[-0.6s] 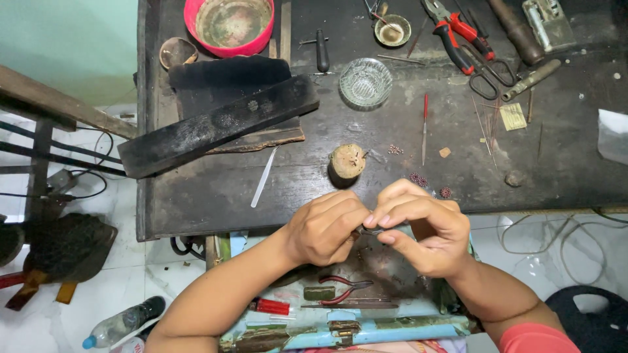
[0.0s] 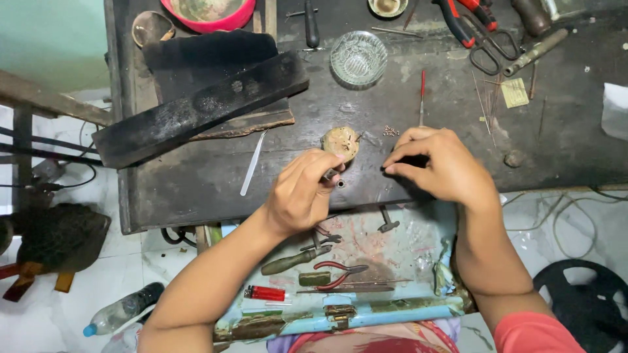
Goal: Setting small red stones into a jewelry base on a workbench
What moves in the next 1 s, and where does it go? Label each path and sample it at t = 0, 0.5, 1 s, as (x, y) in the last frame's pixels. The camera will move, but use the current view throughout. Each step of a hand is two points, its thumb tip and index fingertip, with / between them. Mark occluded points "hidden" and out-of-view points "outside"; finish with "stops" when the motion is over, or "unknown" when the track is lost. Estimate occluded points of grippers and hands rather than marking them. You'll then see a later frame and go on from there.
right hand: (389, 168)/(391, 164) (381, 185)/(381, 175) (380, 181)/(378, 182)

